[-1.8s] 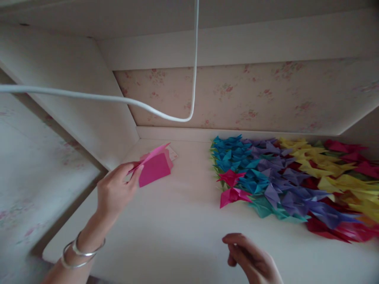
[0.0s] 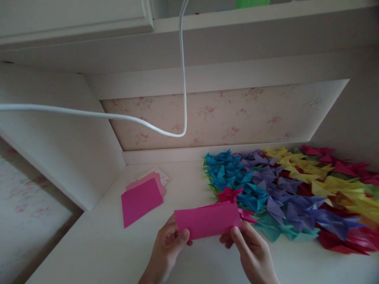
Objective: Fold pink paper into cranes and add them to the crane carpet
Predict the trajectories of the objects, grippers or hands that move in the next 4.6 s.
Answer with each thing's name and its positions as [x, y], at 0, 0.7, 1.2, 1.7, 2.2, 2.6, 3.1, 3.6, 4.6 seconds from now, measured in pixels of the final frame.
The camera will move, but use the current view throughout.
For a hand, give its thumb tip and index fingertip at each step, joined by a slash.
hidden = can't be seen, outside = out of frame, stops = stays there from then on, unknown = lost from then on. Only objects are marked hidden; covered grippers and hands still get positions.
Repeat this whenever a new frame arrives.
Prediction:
pink paper sheet: [208, 221] [209, 233] [211, 242] [213, 251] [214, 257] [214, 262] [215, 262] [215, 263] [214, 248]
left hand: [189, 227]/[195, 230] [204, 238]/[205, 217] [204, 240]/[209, 220] [205, 248]/[202, 221] [205, 249]/[203, 222] [207, 249]/[205, 225] [207, 248]/[204, 225] [207, 251]/[204, 225] [201, 243]/[206, 228]
right hand: [230, 228]/[226, 234] [228, 222]/[235, 206] [224, 227]/[226, 204] [219, 228]/[224, 206] [218, 229]/[222, 207] [220, 224]/[218, 212] [220, 224]/[218, 214] [220, 223]/[218, 215] [229, 217]/[224, 224]

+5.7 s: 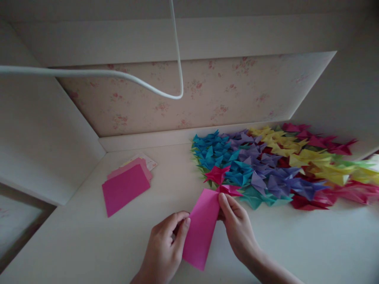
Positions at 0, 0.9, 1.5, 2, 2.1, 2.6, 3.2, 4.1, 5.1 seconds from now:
pink paper sheet: [201, 228] [198, 223] [196, 222] [195, 222] [195, 221] [193, 219] [210, 198] [192, 194] [192, 228]
left hand: [188, 221]/[192, 220] [185, 217]/[188, 217] [183, 215]/[186, 218] [181, 215]/[183, 218] [180, 215]/[183, 217] [178, 213]/[180, 214] [207, 240]/[205, 245] [194, 225]/[200, 243] [175, 208]/[182, 205]
right hand: [219, 194]/[213, 205] [207, 204]/[207, 220] [204, 210]/[205, 228] [198, 218]/[205, 238] [197, 220]/[205, 239] [193, 231]/[196, 247] [200, 216]/[207, 244] [210, 217]/[207, 195] [208, 211]/[207, 226]

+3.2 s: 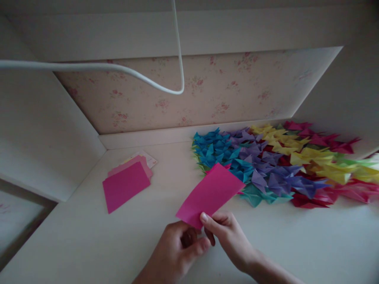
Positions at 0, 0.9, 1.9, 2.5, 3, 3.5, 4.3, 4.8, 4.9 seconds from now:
pink paper sheet: [210, 196] [192, 191] [192, 225] [197, 226] [192, 237] [193, 233] [189, 231] stops
left hand: [207, 236]/[205, 241] [194, 222]/[200, 240] [175, 205]/[182, 202] [190, 218]/[191, 210] [188, 215]/[190, 209] [185, 213]/[189, 211] [183, 209]/[184, 207] [180, 208]/[181, 206] [180, 208]/[181, 205]
right hand: [200, 213]/[207, 241] [210, 214]/[207, 192] [208, 208]/[207, 222] [203, 213]/[211, 221] [200, 221]/[204, 230] [202, 213]/[201, 219] [202, 209]/[200, 221] [200, 211]/[199, 226] [200, 212]/[201, 229]

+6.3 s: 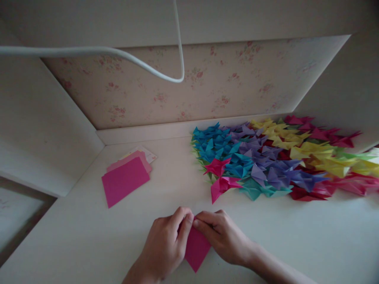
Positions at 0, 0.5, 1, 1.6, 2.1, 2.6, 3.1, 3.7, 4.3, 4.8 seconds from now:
pink paper sheet: [196, 247] [194, 242] [188, 235] [187, 231] [190, 207] [197, 215] [192, 211] [185, 197] [184, 193] [186, 192]
left hand: [190, 217]/[194, 222] [187, 212]/[190, 221] [182, 206]/[184, 215] [177, 204]/[179, 214] [172, 200]/[176, 193] [180, 207]/[180, 193] [183, 207]/[182, 213] [174, 203]/[164, 207] [183, 208]/[183, 203] [183, 207]/[181, 204]
right hand: [192, 221]/[204, 239] [194, 218]/[204, 238] [196, 214]/[206, 241] [197, 211]/[201, 235] [202, 208]/[205, 223] [207, 209]/[211, 218] [213, 197]/[209, 203] [200, 223]/[196, 222] [204, 209]/[204, 213] [205, 205]/[206, 212]

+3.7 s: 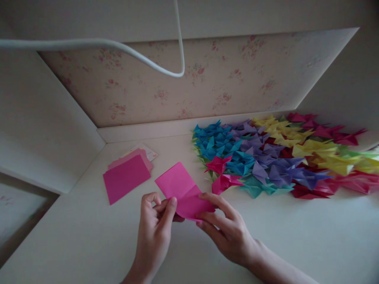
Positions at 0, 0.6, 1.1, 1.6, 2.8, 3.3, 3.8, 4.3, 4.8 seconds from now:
pink paper sheet: [186, 194] [185, 190] [187, 189] [188, 189] [188, 192] [189, 194] [188, 201] [188, 201] [189, 207]
left hand: [175, 200]/[165, 204] [185, 206]/[184, 201] [184, 205]/[182, 201] [184, 201]/[175, 186] [185, 204]/[180, 192] [185, 203]/[163, 180] [195, 210]/[200, 210] [194, 207]/[198, 213] [194, 210]/[196, 219]
right hand: [201, 221]/[197, 219] [206, 206]/[205, 210] [207, 203]/[207, 210] [207, 200]/[209, 207] [202, 202]/[198, 204] [204, 198]/[199, 206] [202, 201]/[200, 215] stops

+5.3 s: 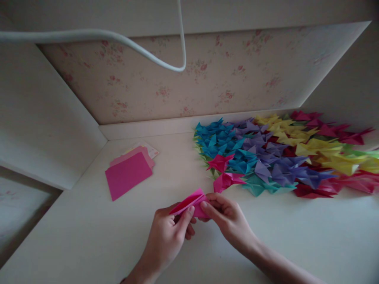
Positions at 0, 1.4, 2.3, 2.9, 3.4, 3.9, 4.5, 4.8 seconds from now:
pink paper sheet: [193, 205] [191, 194] [194, 191] [193, 192] [194, 191] [196, 192] [194, 195] [194, 196]
left hand: [196, 208]/[199, 222] [180, 200]/[180, 182] [188, 204]/[189, 196] [188, 199]/[188, 197] [191, 205]/[191, 196] [191, 204]/[188, 192] [193, 204]/[194, 203] [192, 203]/[191, 207]
right hand: [201, 202]/[198, 207] [206, 215]/[201, 196] [207, 198]/[206, 209] [205, 200]/[205, 207] [209, 196]/[207, 204] [209, 197]/[209, 205] [206, 202]/[200, 198] [204, 201]/[200, 199]

